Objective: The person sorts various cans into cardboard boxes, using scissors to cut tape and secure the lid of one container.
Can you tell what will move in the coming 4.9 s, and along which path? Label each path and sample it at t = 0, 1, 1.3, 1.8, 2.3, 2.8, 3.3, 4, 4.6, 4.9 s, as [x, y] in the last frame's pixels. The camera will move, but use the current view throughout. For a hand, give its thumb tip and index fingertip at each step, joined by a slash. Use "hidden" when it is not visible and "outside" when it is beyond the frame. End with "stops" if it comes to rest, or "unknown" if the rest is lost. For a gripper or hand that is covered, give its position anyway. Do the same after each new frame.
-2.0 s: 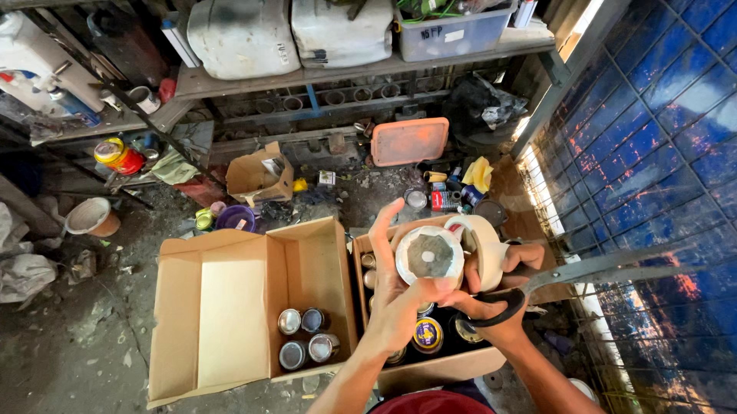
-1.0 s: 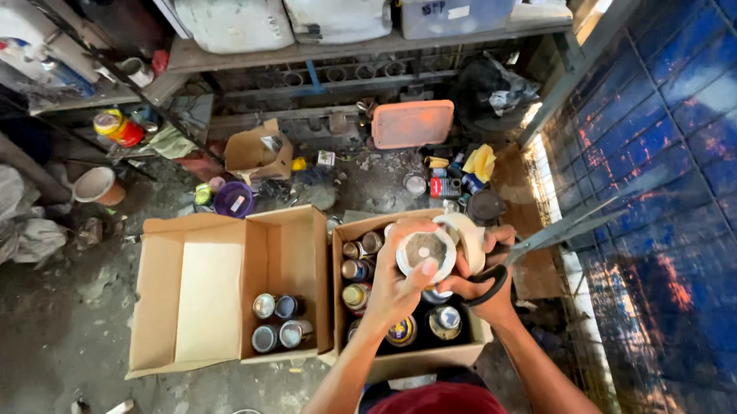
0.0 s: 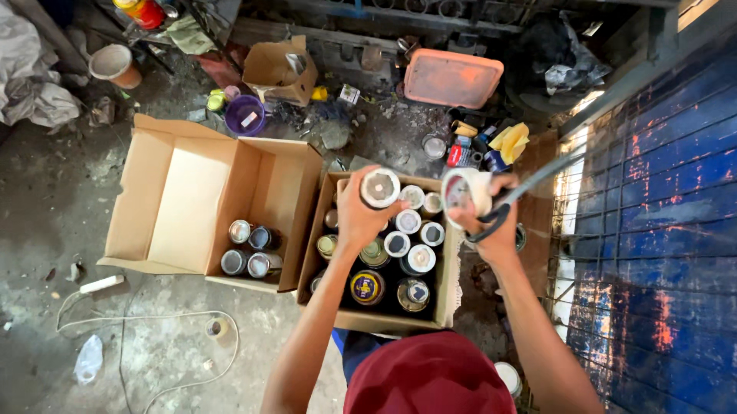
black-handled scissors: [509, 199] [537, 259] [513, 249] [502, 252] [471, 244] [458, 239] [448, 237] [370, 230] [366, 277] [376, 294]
roll of masking tape: [464, 194] [499, 259] [475, 253] [467, 257] [439, 252] [423, 251] [418, 249] [326, 224] [345, 242] [372, 260]
can with taped grey lid: [379, 189] [384, 228] [374, 215] [364, 211] [363, 214] [364, 213] [351, 210] stops
dark blue paint can: [261, 237] [261, 237] [261, 237] [261, 237] [261, 237] [261, 237] [261, 237] [257, 232] [286, 223] [315, 233]
left hand: [407, 207]/[380, 172] [392, 239]/[382, 213] [378, 229]/[373, 202] [364, 219]/[364, 198] [365, 229]/[364, 203] [362, 225]/[368, 195] [330, 202]/[315, 172] [266, 242]/[252, 215] [300, 254]/[286, 187] [333, 267]/[313, 194]
right hand: [450, 210]/[490, 191] [490, 261]/[519, 252] [464, 256]/[492, 249] [456, 260]/[483, 254] [430, 254]/[454, 247] [414, 250]/[438, 243] [410, 252]/[431, 241] [325, 245]/[343, 218] [336, 291]/[347, 258] [366, 323]/[377, 271]

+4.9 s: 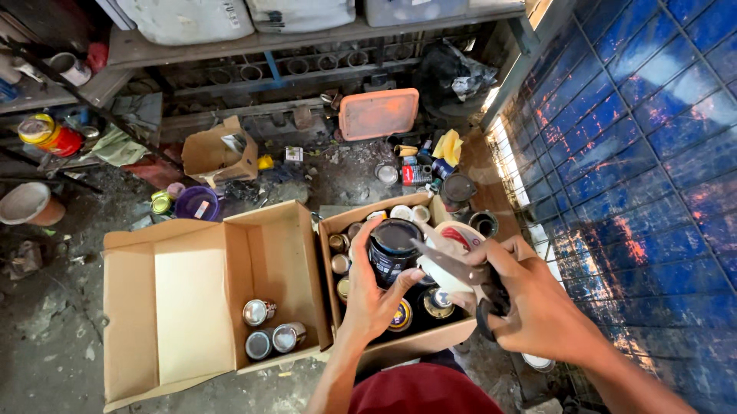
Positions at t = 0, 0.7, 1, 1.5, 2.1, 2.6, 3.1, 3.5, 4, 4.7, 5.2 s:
black-handled scissors: [474, 276] [480, 278] [479, 259] [496, 261] [507, 245] [496, 234] [479, 225] [440, 214] [430, 223] [489, 310] [474, 239]
roll of masking tape: [457, 251] [499, 256] [511, 248] [504, 247] [492, 255] [481, 231] [454, 239] [437, 225] [427, 233] [484, 263] [457, 241]
dark blue paint can: [395, 250] [420, 258] [426, 268] [415, 270] [402, 264] [386, 259] [371, 257] [376, 258] [362, 268] [345, 260] [354, 265]
left hand: [424, 272]/[378, 218] [453, 275]/[416, 224] [451, 280]/[421, 235] [425, 290]/[413, 240] [429, 300]/[412, 240] [405, 281]/[395, 234] [385, 290]/[380, 239] [384, 291]/[378, 244] [374, 305]/[370, 255] [369, 282]/[337, 243] [380, 304]/[354, 252]
right hand: [474, 307]/[468, 256] [501, 317]/[496, 266] [499, 296]/[509, 257] [517, 304]/[522, 269] [513, 291]/[525, 248] [502, 277]/[512, 235] [481, 279]/[489, 225] [455, 264]/[463, 217] [444, 271]/[450, 228] [502, 338]/[508, 294] [461, 276]/[489, 244]

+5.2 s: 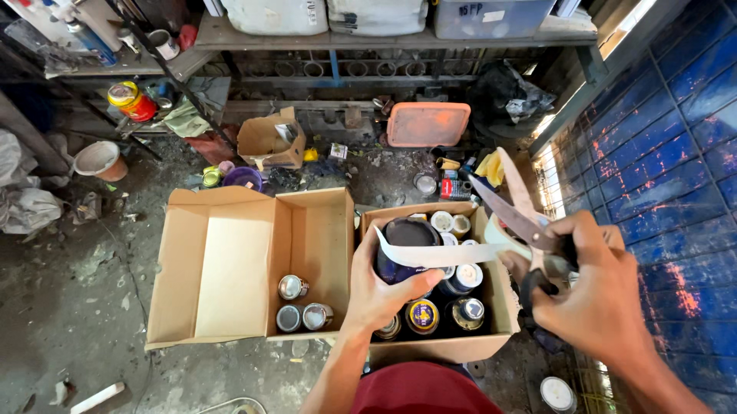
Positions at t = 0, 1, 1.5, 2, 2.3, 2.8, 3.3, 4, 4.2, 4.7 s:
black-handled scissors: [536, 237] [538, 233] [523, 224] [529, 225] [550, 266] [546, 229] [553, 236] [552, 206] [563, 164] [562, 157]
roll of masking tape: [518, 237] [516, 232] [507, 234] [507, 234] [539, 251] [512, 237] [529, 237] [544, 224] [545, 191] [534, 180]
dark blue paint can: [408, 250] [416, 259] [427, 265] [425, 263] [414, 247] [422, 257] [427, 255] [438, 220] [441, 195] [439, 183]
left hand: [438, 281]/[416, 233] [427, 287]/[428, 246] [450, 312]/[437, 243] [444, 310]/[443, 251] [439, 275]/[427, 226] [429, 282]/[443, 242] [438, 292]/[445, 233] [450, 258]/[452, 208] [448, 226]/[449, 179] [463, 223]/[450, 161]
right hand: [517, 271]/[551, 244] [535, 282]/[550, 237] [526, 274]/[541, 234] [509, 268]/[543, 237] [539, 301]/[569, 260] [516, 268]/[554, 232] [524, 268]/[568, 237] [545, 250]/[574, 210] [535, 209]/[583, 187] [523, 202]/[579, 178]

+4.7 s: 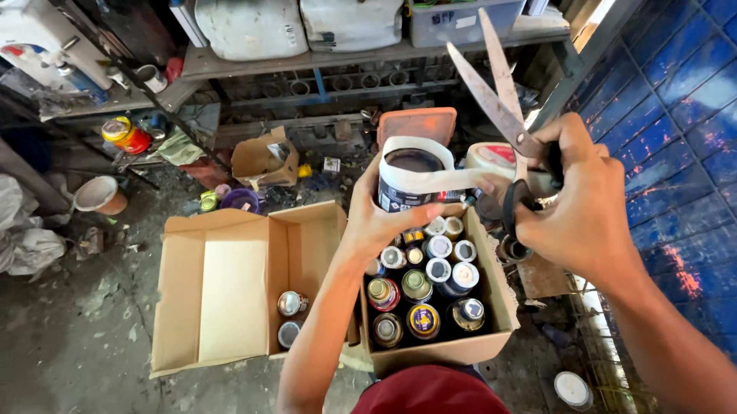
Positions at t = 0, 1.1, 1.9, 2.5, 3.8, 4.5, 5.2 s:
black-handled scissors: [521, 141] [514, 163] [509, 161] [540, 145] [595, 103] [625, 154] [596, 152]
roll of masking tape: [497, 166] [511, 156] [491, 175] [533, 164] [589, 122] [551, 173] [580, 180]
dark blue paint can: [411, 178] [397, 185] [399, 187] [442, 156] [502, 127] [529, 105] [553, 95]
left hand: [436, 213]/[420, 157] [422, 213]/[405, 169] [416, 226]/[409, 172] [455, 176]/[441, 135] [538, 144]/[491, 75] [555, 145]/[538, 33] [574, 143]/[564, 29]
right hand: [491, 187]/[539, 159] [496, 198]/[536, 164] [485, 206]/[526, 164] [528, 189]/[564, 147] [604, 146]/[619, 96] [616, 203]/[588, 123] [635, 211]/[576, 143]

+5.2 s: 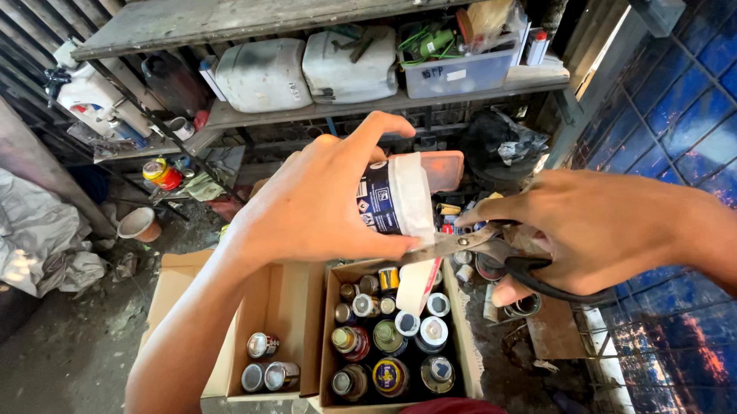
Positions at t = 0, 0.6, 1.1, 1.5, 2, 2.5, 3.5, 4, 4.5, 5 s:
black-handled scissors: [478, 241] [476, 237] [507, 249] [518, 246] [530, 254] [629, 239] [526, 223] [503, 223] [476, 240] [453, 226]
roll of masking tape: [418, 283] [422, 273] [442, 265] [471, 246] [477, 252] [543, 227] [449, 215] [435, 213] [407, 226] [394, 235]
dark blue paint can: [391, 198] [395, 188] [420, 193] [416, 196] [406, 229] [335, 215] [405, 247] [374, 262] [359, 279] [368, 284]
left hand: [408, 246]/[405, 135] [406, 232]/[404, 124] [442, 235]/[422, 131] [447, 233]/[411, 135] [435, 259]/[393, 163] [379, 247]/[317, 148] [440, 306]/[400, 211] [409, 321]/[373, 227] [394, 340]/[365, 243] [393, 340]/[374, 246]
right hand: [501, 312]/[471, 227] [511, 289]/[485, 222] [440, 289]/[482, 275] [456, 259]/[496, 263] [470, 257]/[516, 266] [577, 219]/[600, 237] [433, 264]/[491, 225] [419, 262]/[474, 211] [414, 277]/[457, 223] [399, 285]/[431, 232]

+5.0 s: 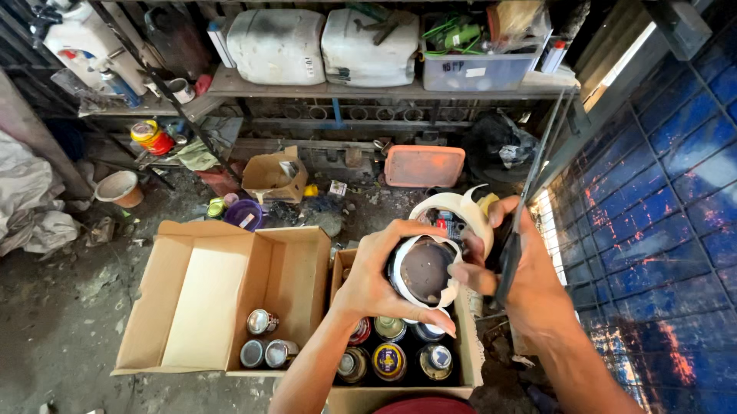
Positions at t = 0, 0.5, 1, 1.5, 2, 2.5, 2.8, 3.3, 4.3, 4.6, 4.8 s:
black-handled scissors: [517, 221] [515, 210] [493, 240] [485, 250] [474, 252] [450, 275] [450, 260] [436, 244] [443, 256] [450, 253] [442, 276]
roll of masking tape: [451, 224] [444, 221] [439, 242] [427, 253] [414, 258] [394, 265] [395, 239] [376, 252] [392, 243] [398, 256] [393, 256]
dark blue paint can: [424, 270] [408, 274] [405, 292] [387, 307] [376, 321] [365, 321] [368, 329] [358, 326] [356, 302] stops
left hand: [447, 328]/[434, 233] [427, 334]/[421, 241] [425, 348]/[425, 258] [399, 366]/[398, 269] [384, 380]/[381, 281] [372, 388]/[364, 288] [368, 393]/[363, 296] [352, 386]/[372, 293] [351, 367]/[357, 272] [370, 340]/[367, 272] [374, 345]/[365, 268]
right hand: [454, 274]/[490, 224] [450, 262]/[488, 221] [437, 287]/[475, 247] [420, 296]/[469, 255] [409, 300]/[453, 257] [387, 303]/[432, 277] [385, 289]/[438, 240] [380, 285]/[411, 250] [382, 279]/[428, 249] [394, 293]/[429, 256] [393, 289]/[427, 265]

